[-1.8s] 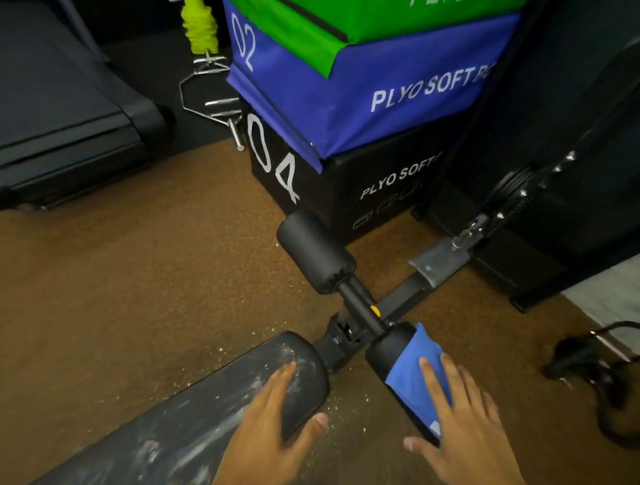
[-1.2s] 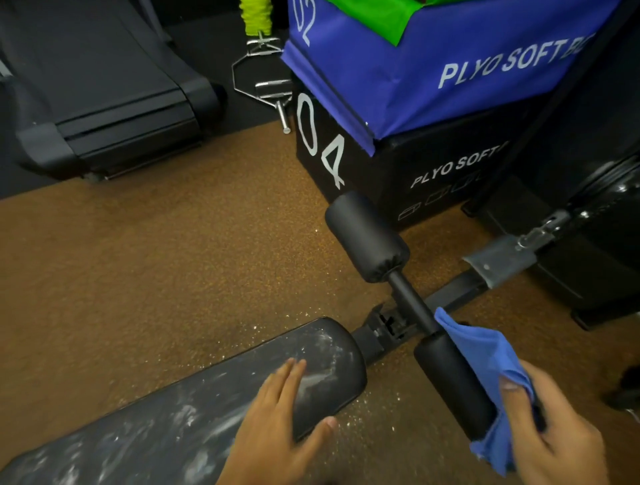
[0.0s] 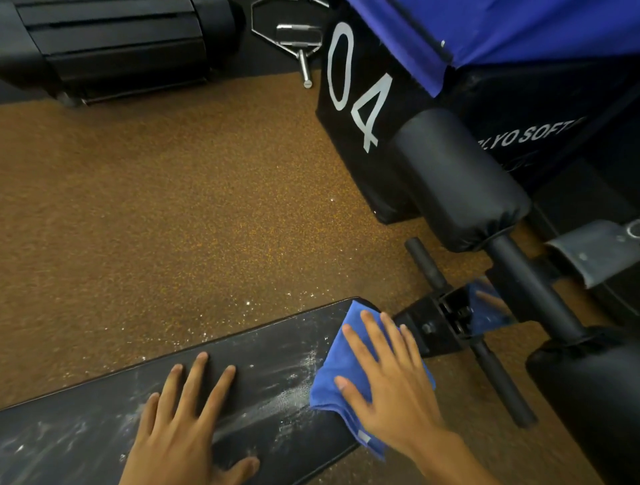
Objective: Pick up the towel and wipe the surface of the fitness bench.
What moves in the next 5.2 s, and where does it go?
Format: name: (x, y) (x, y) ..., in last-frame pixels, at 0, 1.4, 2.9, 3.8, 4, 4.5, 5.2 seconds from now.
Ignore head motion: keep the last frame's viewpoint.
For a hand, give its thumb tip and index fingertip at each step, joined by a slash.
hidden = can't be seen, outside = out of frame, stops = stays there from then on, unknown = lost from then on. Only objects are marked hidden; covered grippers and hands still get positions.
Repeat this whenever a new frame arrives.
blue towel: (365, 377) (348, 377) (318, 341) (364, 374) (376, 370) (324, 347) (386, 379)
right hand: (340, 376)/(350, 328) (305, 375)/(306, 331) (272, 319)/(285, 323) (330, 373)/(335, 330) (351, 353)/(361, 317) (286, 347)/(287, 313) (370, 358)/(397, 335)

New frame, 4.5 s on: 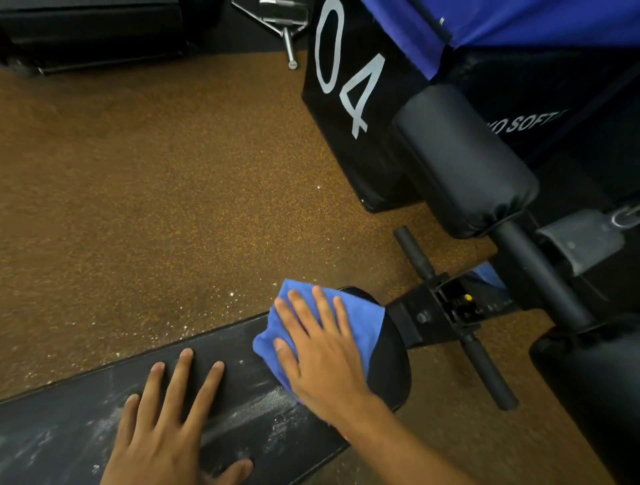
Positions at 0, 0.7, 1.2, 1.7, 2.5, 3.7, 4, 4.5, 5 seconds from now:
blue towel: (316, 338) (377, 371) (376, 376) (368, 368) (353, 365) (356, 361) (353, 382) (348, 402) (327, 403)
left hand: (257, 482)/(223, 380) (252, 481)/(221, 377) (252, 471)/(218, 371) (253, 471)/(218, 370) (249, 471)/(215, 364) (243, 478)/(206, 369) (240, 478)/(200, 371) stops
right hand: (279, 340)/(279, 304) (367, 349)/(393, 325) (355, 389)/(361, 345) (337, 380)/(341, 335) (311, 382)/(317, 323) (307, 353)/(326, 303) (312, 414)/(310, 351) (312, 441)/(304, 381) (288, 416)/(283, 361)

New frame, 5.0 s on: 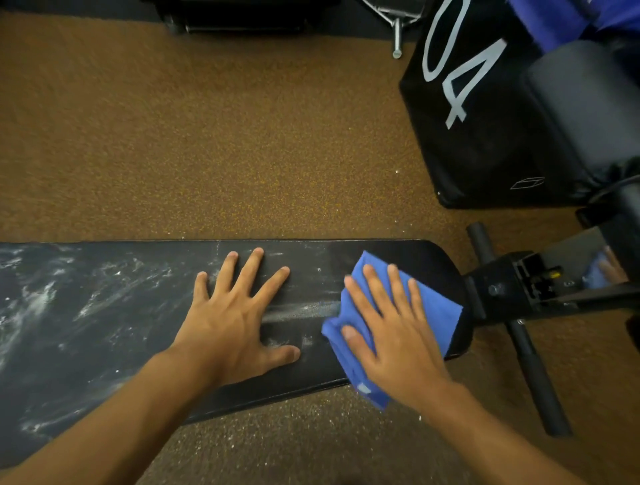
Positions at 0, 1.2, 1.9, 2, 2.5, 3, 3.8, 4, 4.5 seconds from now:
blue towel: (388, 325) (387, 319) (384, 313) (374, 292) (385, 302) (372, 316) (347, 282) (340, 305) (317, 320)
left hand: (303, 350)/(286, 261) (303, 347)/(285, 260) (302, 347)/(286, 259) (302, 347)/(286, 259) (233, 346)/(219, 253) (207, 355)/(193, 269) stops
right hand: (350, 325)/(354, 281) (352, 325)/(348, 284) (352, 300)/(352, 263) (343, 268)/(352, 238) (351, 284)/(355, 251) (339, 305)/(335, 268) (313, 258)/(322, 230) (307, 299)/(303, 261) (281, 318)/(278, 277)

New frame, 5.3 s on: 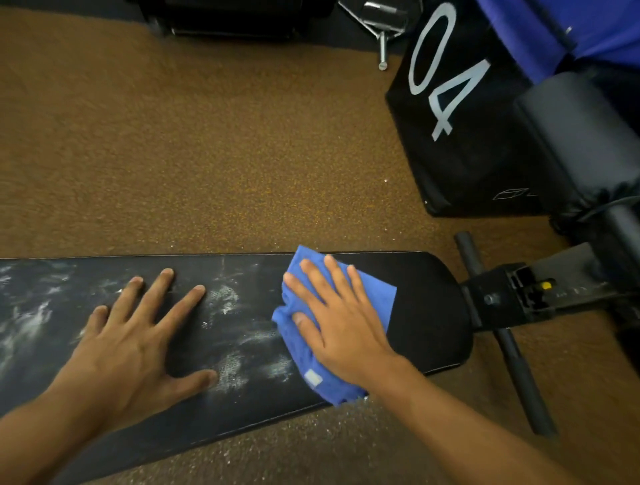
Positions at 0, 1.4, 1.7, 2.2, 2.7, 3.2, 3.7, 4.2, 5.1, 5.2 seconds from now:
blue towel: (333, 322) (305, 319) (316, 323) (328, 348) (320, 358) (294, 358) (301, 353) (288, 337) (302, 308) (294, 307)
left hand: (218, 378)/(199, 292) (218, 377)/(197, 294) (219, 375)/(197, 294) (218, 376)/(199, 285) (218, 378)/(197, 281) (204, 382)/(189, 284) (193, 391)/(181, 289) stops
right hand: (300, 313)/(292, 275) (269, 309)/(270, 270) (281, 312)/(277, 275) (295, 351)/(284, 308) (282, 372)/(274, 327) (254, 375)/(247, 325) (261, 359)/(255, 313) (249, 336)/(247, 291) (265, 295)/(266, 260) (254, 287)/(260, 251)

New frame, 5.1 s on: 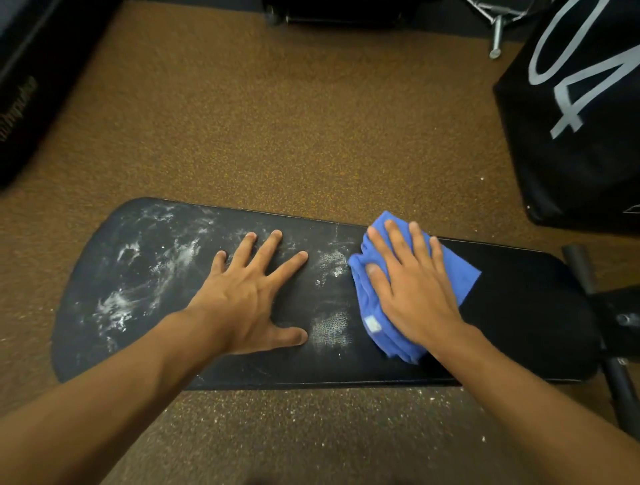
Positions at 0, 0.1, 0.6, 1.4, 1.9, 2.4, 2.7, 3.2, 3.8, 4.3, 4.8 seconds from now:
blue towel: (408, 286) (399, 284) (392, 281) (402, 301) (395, 290) (391, 278) (401, 282) (398, 288) (391, 288) (386, 296) (381, 295)
left hand: (309, 336)/(305, 247) (309, 337)/(305, 247) (309, 335)/(305, 247) (308, 334)/(304, 245) (309, 335)/(305, 246) (310, 335)/(305, 246) (310, 335)/(304, 246) (309, 335)/(303, 245) (310, 333)/(304, 243) (309, 338)/(302, 256) (285, 334)/(278, 247)
right hand: (375, 266)/(375, 234) (365, 256)/(370, 225) (358, 254)/(359, 223) (367, 294)/(359, 257) (360, 281)/(355, 246) (358, 259)/(355, 227) (369, 265)/(362, 233) (368, 276)/(358, 243) (361, 276)/(351, 243) (355, 289)/(345, 253) (348, 289)/(339, 253)

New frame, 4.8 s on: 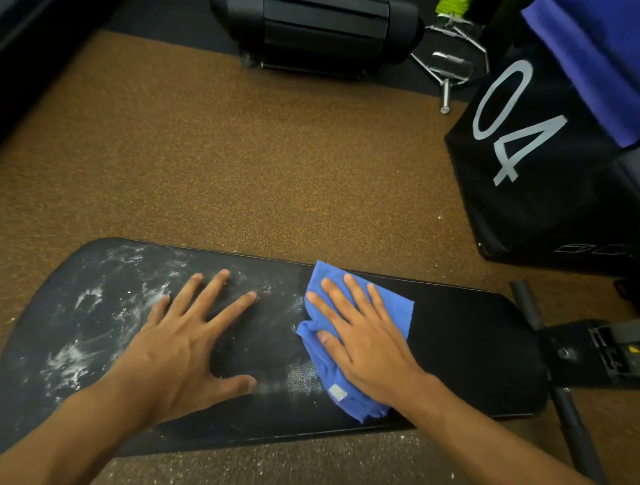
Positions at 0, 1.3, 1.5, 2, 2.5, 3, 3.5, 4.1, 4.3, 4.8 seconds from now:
blue towel: (354, 338) (340, 311) (347, 329) (335, 322) (317, 313) (305, 306) (299, 300) (282, 304) (300, 325) (299, 335)
left hand: (260, 385)/(253, 292) (219, 394)/(215, 294) stops
right hand: (322, 332)/(313, 295) (307, 284)/(306, 253) (317, 326)/(309, 289) (305, 316)/(301, 282) (287, 298)/(283, 266) (271, 284)/(271, 254) (265, 272)/(265, 244) (247, 287)/(248, 255) (268, 326)/(257, 290) (268, 340)/(255, 300)

